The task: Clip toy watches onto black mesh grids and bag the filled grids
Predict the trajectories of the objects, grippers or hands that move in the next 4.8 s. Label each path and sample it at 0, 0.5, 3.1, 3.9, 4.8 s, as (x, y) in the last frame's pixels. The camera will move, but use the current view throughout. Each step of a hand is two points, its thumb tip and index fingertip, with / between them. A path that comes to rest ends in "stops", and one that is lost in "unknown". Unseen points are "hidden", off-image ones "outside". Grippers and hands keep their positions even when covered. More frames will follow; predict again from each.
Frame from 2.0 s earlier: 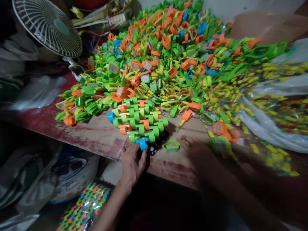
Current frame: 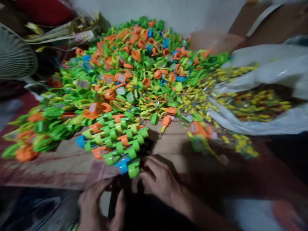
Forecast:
black mesh grid filled with toy watches: (116, 142) (118, 140) (124, 134) (122, 139) (125, 139)
green toy watch: (198, 144) (198, 144) (198, 144) (180, 133) (148, 157)
orange toy watch: (167, 121) (167, 121) (160, 144) stops
left hand: (121, 185)/(116, 174) (132, 173)/(132, 158) (142, 163)/(145, 138) (136, 164)/(140, 140) (139, 164)/(137, 139)
right hand: (148, 168)/(140, 166) (164, 131)/(170, 134) (172, 158)/(169, 156) (177, 142)/(172, 141) (151, 163)/(141, 164)

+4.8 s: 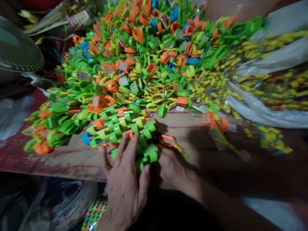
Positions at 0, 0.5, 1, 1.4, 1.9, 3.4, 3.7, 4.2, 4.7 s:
black mesh grid filled with toy watches: (123, 138) (122, 136) (121, 135) (115, 133) (119, 136) hidden (114, 135) (121, 131) (120, 132)
yellow toy watch: (218, 137) (218, 137) (215, 132) (160, 145) (149, 149) hidden (151, 145) stops
yellow toy watch: hidden hidden hidden hidden hidden hidden (172, 125) (173, 126) (169, 148)
right hand: (154, 160)/(144, 161) (193, 155)/(182, 146) (206, 144)/(201, 141) (159, 150)/(153, 155) (156, 155)/(148, 154) (170, 108)/(167, 109) (175, 123)/(178, 125) (190, 133)/(184, 133) (166, 157)/(164, 160)

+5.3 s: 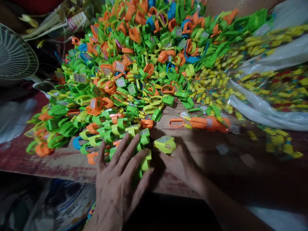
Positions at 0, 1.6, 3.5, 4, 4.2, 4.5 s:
black mesh grid filled with toy watches: (115, 141) (110, 142) (109, 149) (108, 148) (109, 150) (108, 147)
yellow toy watch: (165, 144) (152, 151) hidden hidden hidden hidden
left hand: (150, 164)/(151, 152) (153, 162)/(149, 134) (158, 156)/(155, 145) (159, 159)/(148, 123) stops
right hand: (160, 150)/(156, 154) (166, 148)/(158, 143) unknown

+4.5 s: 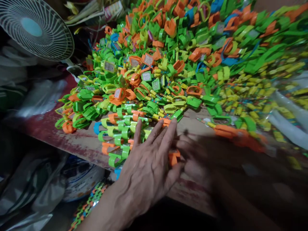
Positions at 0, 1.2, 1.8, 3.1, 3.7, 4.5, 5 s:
black mesh grid filled with toy watches: (130, 140) (131, 157) (129, 157) (126, 156) (128, 157) (136, 135) (134, 135)
green toy watch: hidden (119, 197) (114, 200) (112, 198) (111, 196) hidden hidden
green toy watch: hidden (131, 191) (126, 195) (124, 194) (123, 194) hidden hidden
orange toy watch: (174, 158) (165, 171) (163, 175) (160, 173) (160, 173) (127, 174) (122, 174)
yellow toy watch: hidden (142, 185) (138, 188) (136, 188) (135, 187) hidden hidden
yellow toy watch: hidden (153, 179) (150, 184) (148, 183) (147, 182) hidden hidden
right hand: (175, 150)/(168, 148) (176, 163)/(163, 163) (172, 177)/(161, 167) (167, 168)/(158, 168) (176, 169)/(160, 159) (139, 172)/(140, 180) (137, 175)/(134, 182)

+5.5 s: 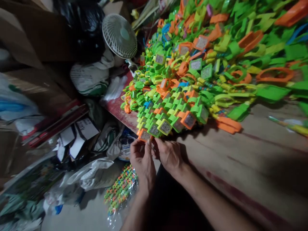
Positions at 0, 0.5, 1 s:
left hand: (151, 140)/(145, 143) (149, 137)/(150, 145) (151, 141)/(151, 141)

